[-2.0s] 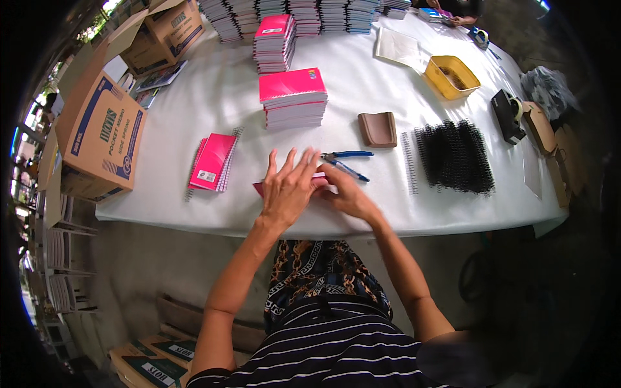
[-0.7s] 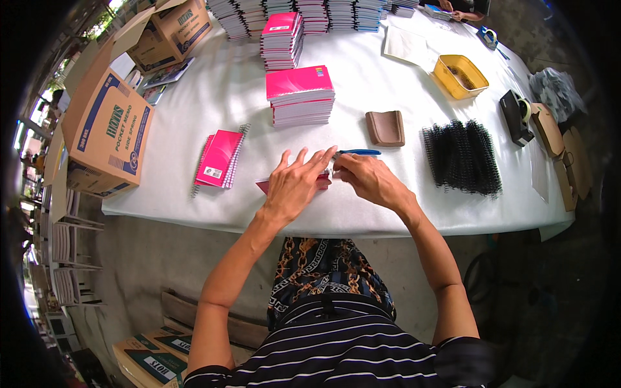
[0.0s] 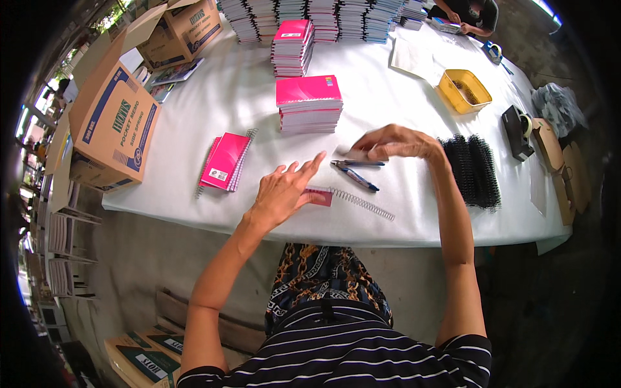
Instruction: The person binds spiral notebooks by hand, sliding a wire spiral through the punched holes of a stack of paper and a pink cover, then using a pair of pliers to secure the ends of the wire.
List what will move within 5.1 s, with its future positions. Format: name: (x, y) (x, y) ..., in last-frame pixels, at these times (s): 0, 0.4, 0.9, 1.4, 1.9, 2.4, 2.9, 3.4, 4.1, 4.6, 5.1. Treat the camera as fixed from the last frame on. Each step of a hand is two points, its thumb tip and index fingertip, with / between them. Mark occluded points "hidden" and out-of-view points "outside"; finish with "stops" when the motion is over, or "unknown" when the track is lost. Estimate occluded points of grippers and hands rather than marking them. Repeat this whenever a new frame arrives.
blue-handled pliers: (353, 171) (353, 171) (353, 171) (353, 171) (353, 171) (353, 171) (350, 161) (312, 196) (335, 168) (366, 174) (366, 174)
brown rubber pad: (361, 153) (340, 174) (338, 168) (322, 167) (320, 168) (318, 162) (404, 158) stops
pink notebook: (307, 196) (307, 193) (309, 190) (310, 186) (310, 185) (314, 186) (306, 180) (304, 160) (227, 139) (219, 163) (229, 164)
black wire spiral: (359, 202) (355, 193) (349, 189) (335, 179) (322, 182) (319, 180) (307, 166) (310, 161) (227, 131) (200, 169) (209, 169)
left hand: (316, 199)/(322, 152) (317, 196)/(316, 148) (316, 191)/(309, 141) (309, 184)/(287, 133) (303, 182)/(274, 142) (305, 182)/(281, 146) (290, 174)/(296, 154) (302, 183)/(299, 154) (225, 159)/(214, 126) (209, 151)/(203, 131) (220, 158)/(217, 143)
right hand: (369, 157)/(357, 151) (348, 171)/(336, 169) (353, 158)/(333, 159) (332, 159)/(320, 161) (321, 165)/(322, 166) (323, 158)/(321, 157) (354, 175)/(355, 153) (319, 207)/(315, 188) (335, 172)/(337, 153) (246, 171)/(225, 167) (264, 161)/(256, 148)

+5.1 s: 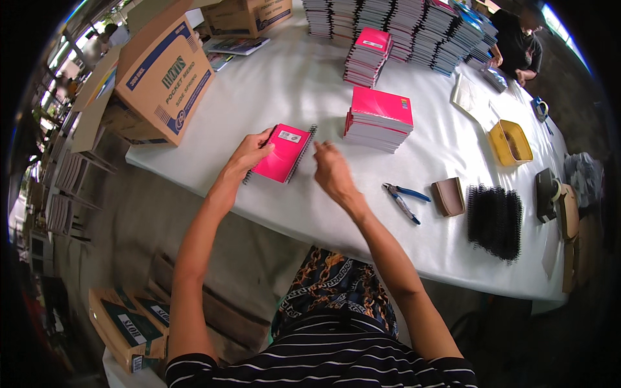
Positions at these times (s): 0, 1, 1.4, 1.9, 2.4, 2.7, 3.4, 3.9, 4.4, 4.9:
pink notebook: (381, 106) (367, 157) (367, 199) (352, 199) (346, 196) stops
black wire spiral: hidden hidden hidden hidden hidden hidden (440, 194) (392, 200) (400, 199) (417, 195)
left hand: (274, 145)/(272, 128) (382, 161)/(380, 154) (362, 209)/(377, 168) (365, 201)/(334, 146) (380, 204)/(392, 177) (380, 206)/(388, 176) (372, 201)/(387, 175) (372, 201)/(391, 175) (371, 201)/(389, 177) (384, 211)/(395, 186)
right hand: (319, 161)/(314, 146) (408, 186)/(401, 190) (382, 204)/(389, 188) (370, 209)/(373, 198) (469, 187)/(472, 185) (478, 182)/(479, 182) (427, 191)/(424, 183) (397, 210)/(396, 204) (399, 202)/(400, 193) (397, 207)/(397, 198)

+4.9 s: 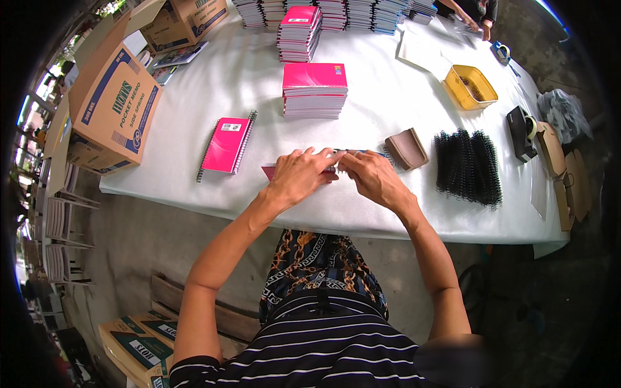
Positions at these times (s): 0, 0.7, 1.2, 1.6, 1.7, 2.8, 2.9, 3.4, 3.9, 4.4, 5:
blue-handled pliers: (351, 152) (351, 152) (351, 152) (351, 152) (351, 152) (351, 152) (351, 152) (351, 152) (326, 189) (313, 183) (314, 168)
brown rubber pad: (407, 148) (338, 165) (334, 149) (321, 148) (327, 139) (299, 146) (306, 139) (395, 121) stops
pink notebook: (300, 173) (303, 178) (309, 167) (309, 166) (309, 166) (307, 165) (306, 163) (301, 143) (307, 142) (305, 143) (284, 137)
black wire spiral: (364, 153) (350, 176) (345, 165) (336, 160) (319, 155) (309, 157) (309, 155) (305, 144) (313, 145) (311, 146) (290, 137)
left hand: (334, 178)/(340, 150) (310, 182)/(312, 141) (304, 169)/(308, 126) (306, 170)/(299, 124) (305, 171)/(296, 123) (298, 163)/(260, 122) (295, 162)/(270, 125) (294, 162)/(287, 139) (304, 166)/(294, 143) (299, 169)/(293, 142) (278, 156)/(271, 128)
right hand: (346, 170)/(343, 161) (352, 162)/(348, 155) (346, 142)/(338, 144) (334, 141)/(330, 143) (333, 139)/(327, 143) (307, 140)/(312, 143) (318, 134)/(320, 136) (350, 158)/(355, 136) (332, 173)/(336, 168) (325, 195)/(323, 172) (329, 173)/(328, 170)

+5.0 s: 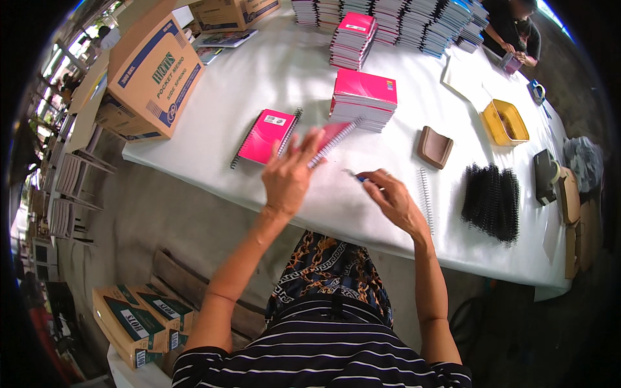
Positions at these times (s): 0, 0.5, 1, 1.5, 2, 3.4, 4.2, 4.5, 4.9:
blue-handled pliers: (361, 178) (403, 186) stops
brown rubber pad: (435, 146) (435, 146) (435, 146) (435, 146) (435, 146) (435, 146) (392, 169) (381, 164) (380, 158)
pink notebook: (328, 141) (269, 133) stops
pink notebook: (366, 87) (366, 87) (369, 93) (354, 180) (345, 176) stops
black wire spiral: (335, 142) (283, 135) stops
black wire spiral: (427, 199) (427, 199) (427, 199) (427, 199) (427, 199) (427, 181) (416, 191) (389, 174) (383, 169)
left hand: (319, 158)/(319, 129) (276, 167)/(273, 126) (339, 140)/(319, 114) (342, 187)/(352, 146) (375, 185)/(371, 141) (369, 184)/(383, 156) (345, 182)/(358, 143) (345, 176)/(355, 134) (343, 176)/(351, 133)
right hand: (367, 184)/(365, 181) (390, 88)/(404, 89) (378, 113)/(380, 111) (365, 189)/(370, 179) (367, 188)/(368, 174) (385, 178)/(385, 169) (390, 166)/(372, 162) (388, 163)/(368, 156) (377, 156)/(361, 151)

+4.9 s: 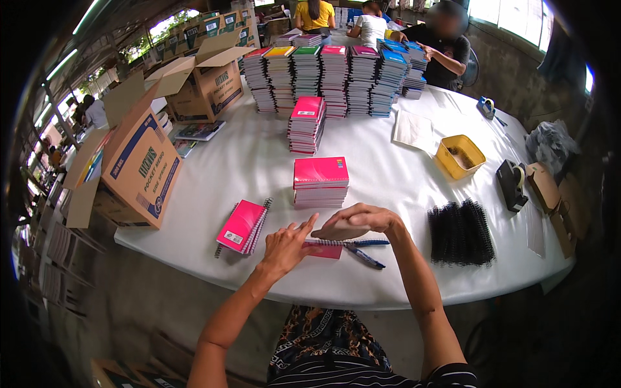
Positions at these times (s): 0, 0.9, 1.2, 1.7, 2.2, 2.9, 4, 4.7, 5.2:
blue-handled pliers: (363, 250) (363, 250) (363, 250) (363, 250) (364, 246) (324, 258) (357, 242) stops
brown rubber pad: (341, 231) (333, 224) (326, 233) (323, 234) (377, 205) stops
pink notebook: (318, 250) (324, 244) (325, 249) (328, 253) (327, 249) (315, 227) (244, 223) stops
pink notebook: (321, 171) (321, 171) (321, 171) (321, 171) (321, 171) (321, 171) (321, 171) (320, 171) (338, 219)
black wire spiral: (337, 243) (338, 236) (328, 241) (333, 247) (330, 240) (319, 227) (259, 226) stops
left hand: (316, 251)/(315, 213) (314, 243)/(288, 206) (316, 246)/(294, 208) (315, 246)/(291, 213) (315, 250)/(318, 231) (310, 248)/(308, 218) (235, 219)/(236, 203) (252, 212)/(242, 183) (334, 237)/(332, 209)
right hand: (339, 229)/(327, 227) (338, 211)/(324, 214) (329, 222)/(322, 223) (322, 228)/(319, 227) (365, 255)/(367, 236) (325, 266)/(327, 257) (275, 232)/(273, 217) (329, 187)/(320, 174) (350, 210)/(350, 204)

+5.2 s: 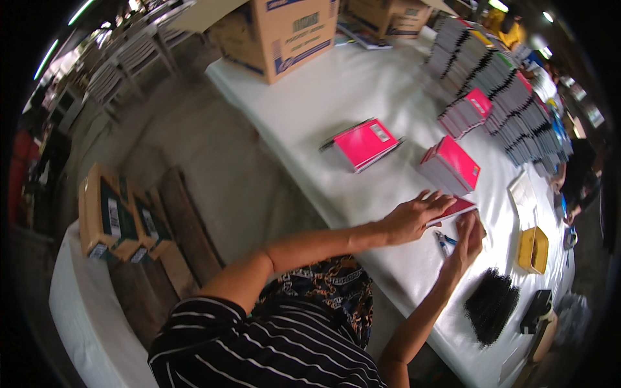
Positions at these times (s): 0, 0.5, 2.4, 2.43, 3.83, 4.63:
brown rubber pad: (479, 228) (479, 228) (479, 228) (479, 228) (450, 237) (435, 218)
pink notebook: (450, 210) (417, 222) (409, 221) (409, 221) (415, 230) (413, 224)
black wire spiral: hidden hidden (434, 237) (434, 236) (440, 262) (431, 239)
left hand: (432, 221)/(452, 199) (414, 222)/(428, 178) (418, 229)/(441, 216) (418, 228)/(441, 216) (409, 229)/(429, 203) (406, 221)/(432, 189)
right hand: (466, 214)/(465, 208) (422, 231)/(429, 229) (436, 243)/(436, 236) (435, 243)/(436, 237) (448, 242)/(435, 227) (444, 223)/(427, 211)

